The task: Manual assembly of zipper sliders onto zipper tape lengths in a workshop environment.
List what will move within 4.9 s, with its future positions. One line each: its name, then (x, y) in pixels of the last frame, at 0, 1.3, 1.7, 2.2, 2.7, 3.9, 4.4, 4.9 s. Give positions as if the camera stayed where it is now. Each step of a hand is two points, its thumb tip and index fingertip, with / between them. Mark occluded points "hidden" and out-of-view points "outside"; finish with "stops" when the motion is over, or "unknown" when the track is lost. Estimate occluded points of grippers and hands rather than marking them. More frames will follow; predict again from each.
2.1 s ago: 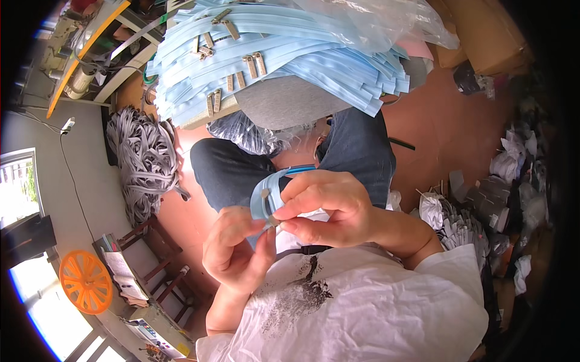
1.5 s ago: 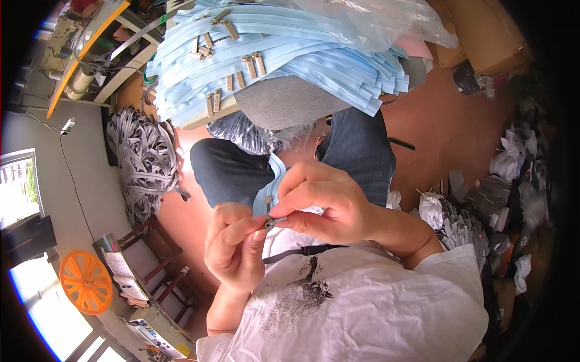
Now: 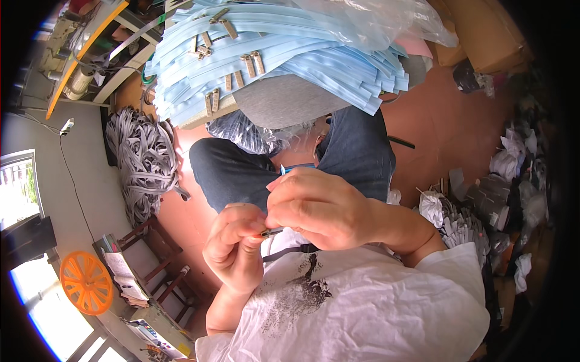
light blue zipper tape: (284, 171) (275, 195) (258, 184) (248, 177) (261, 186) (268, 217) (262, 190) (263, 191)
metal zipper slider: (266, 233) (269, 233) (270, 227) (268, 223) (267, 221) (258, 220) (286, 233) (295, 222)
left hand: (263, 233)/(260, 228) (276, 242)/(263, 231) (272, 234)/(261, 225) (270, 230)/(267, 230) (267, 234)/(253, 227) (243, 214)/(246, 211) (259, 214)/(256, 192) (251, 192)/(252, 191)
right hand: (284, 223)/(275, 218) (283, 238)/(279, 226) (283, 234)/(281, 220) (281, 227)/(281, 222) (282, 235)/(276, 215) (274, 226)/(274, 212) (282, 224)/(274, 219) (280, 209)/(280, 216)

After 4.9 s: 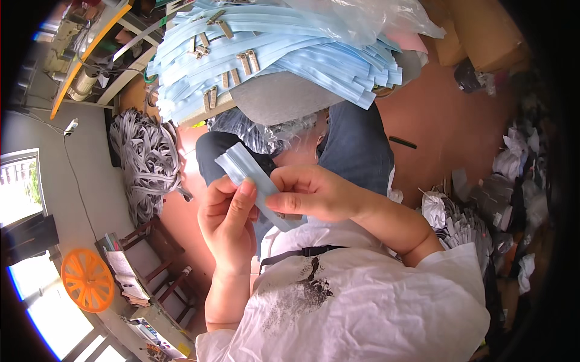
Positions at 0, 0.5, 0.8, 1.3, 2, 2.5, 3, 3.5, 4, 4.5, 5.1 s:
light blue zipper tape: (259, 186) (246, 178) (269, 145) (288, 41) (292, 43) stops
light blue zipper tape: hidden hidden hidden hidden outside (181, 167) (279, 216) (276, 220) (274, 221) stops
clear plastic bag: (370, 18) (370, 18) (370, 18) (370, 18) (370, 18) (370, 18) outside outside outside outside outside
metal zipper slider: (288, 214) (270, 190) (248, 134) hidden hidden hidden hidden hidden hidden hidden hidden
left hand: (244, 184)/(245, 183) (219, 172)/(221, 170) (181, 131)/(189, 137) (237, 136)/(226, 119) (241, 164)/(248, 167) (180, 172)/(192, 133) (204, 175)/(230, 166) (196, 206)/(219, 199) (202, 202)/(225, 197) (203, 209)/(225, 203) (204, 210)/(226, 205)
right hand: (272, 200)/(274, 209) (276, 212)/(282, 206) (305, 163)/(308, 152) (317, 64)/(318, 49) outside (232, 169)/(219, 158) (380, 3)/outside outside (315, 7)/(317, 7) outside outside

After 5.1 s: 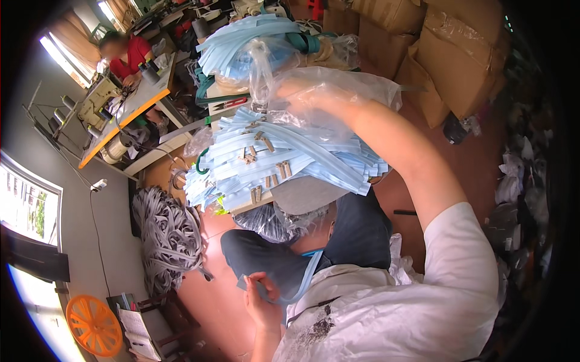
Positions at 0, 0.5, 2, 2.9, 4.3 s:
light blue zipper tape: (302, 290) (302, 290) (306, 289) (309, 292) (303, 268)
clear plastic bag: (326, 100) (324, 110) (334, 114) (357, 138) (357, 138)
metal zipper slider: hidden hidden hidden (380, 169) (331, 243)
left hand: (244, 279)/(262, 276) (243, 284)/(261, 280) (259, 274)/(276, 272) (269, 279)/(281, 276) (296, 271)/(295, 270)
right hand: (288, 109)/(275, 96) (282, 116)/(273, 107) (339, 122)/(335, 115) (384, 168)/(379, 158) (330, 248)/(322, 245)

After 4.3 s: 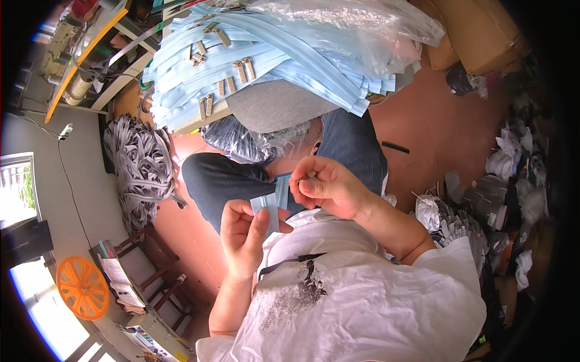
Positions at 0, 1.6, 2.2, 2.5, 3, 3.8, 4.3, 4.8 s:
light blue zipper tape: (268, 208) (274, 200) (274, 197) (274, 194) (268, 194) (266, 191) (269, 192) (287, 181)
metal zipper slider: (308, 176) (284, 198) (280, 200) (279, 198) (278, 204) (267, 209) (269, 220) (262, 213)
left hand: (258, 213)/(258, 210) (278, 216)/(267, 205) (279, 214)/(268, 205) (277, 216)/(267, 203) (271, 214)/(263, 200) (259, 207)/(262, 205) (261, 215)/(265, 214) (250, 210)/(259, 205)
right hand: (305, 184)/(296, 178) (291, 199)/(286, 196) (286, 206)/(283, 199) (287, 204)/(286, 197) (292, 193)/(281, 189) (276, 218)/(281, 209) (279, 229)/(289, 222) (273, 225)/(286, 218)

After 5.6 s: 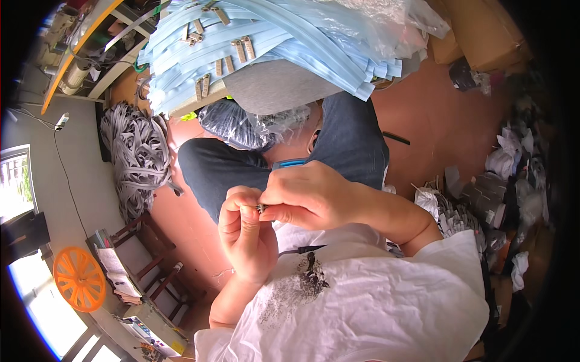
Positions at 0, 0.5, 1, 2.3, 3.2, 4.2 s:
light blue zipper tape: (275, 167) (265, 177) hidden (270, 198) (267, 192) (266, 194)
metal zipper slider: hidden hidden hidden hidden (300, 169) (272, 187)
left hand: (252, 208)/(254, 201) (258, 208)/(259, 203) (251, 208)/(258, 206) (250, 203)/(256, 190) (245, 190)/(256, 182) (272, 202)/(271, 197)
right hand: (267, 219)/(271, 205) (273, 218)/(283, 201) (266, 225)/(280, 214) (268, 216)/(265, 197) (310, 165)/(291, 163) (281, 193)/(279, 183)

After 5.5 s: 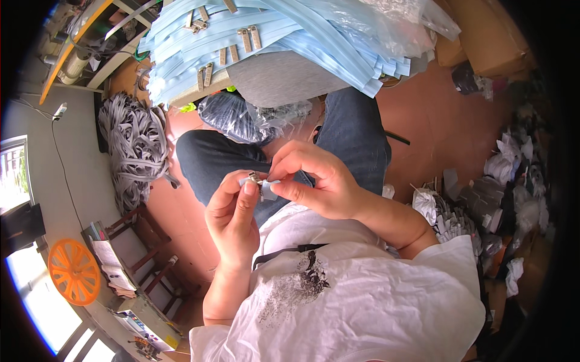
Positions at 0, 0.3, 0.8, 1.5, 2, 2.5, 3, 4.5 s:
light blue zipper tape: (268, 190) (273, 184) (270, 181) (268, 183) (271, 186) (271, 189) (271, 192) (261, 169)
metal zipper slider: hidden (263, 193) (263, 193) hidden hidden hidden hidden (264, 179)
metal zipper slider: (255, 178) (251, 182) (240, 180) (256, 187) (259, 191) (258, 194) (261, 195) (274, 200)
left hand: (248, 188)/(252, 178) (247, 192)/(248, 178) (236, 189)/(242, 177) (245, 192)/(251, 180) (257, 197)/(258, 188) (259, 198)/(258, 188) (261, 202)/(259, 193) (274, 207)/(268, 192)
right hand: (278, 193)/(278, 182) (283, 184)/(279, 178) (280, 175)/(274, 168) (274, 187)/(273, 181) (276, 194)/(282, 185) (277, 196)/(277, 187) (280, 194)/(282, 189) (285, 205)/(286, 192)

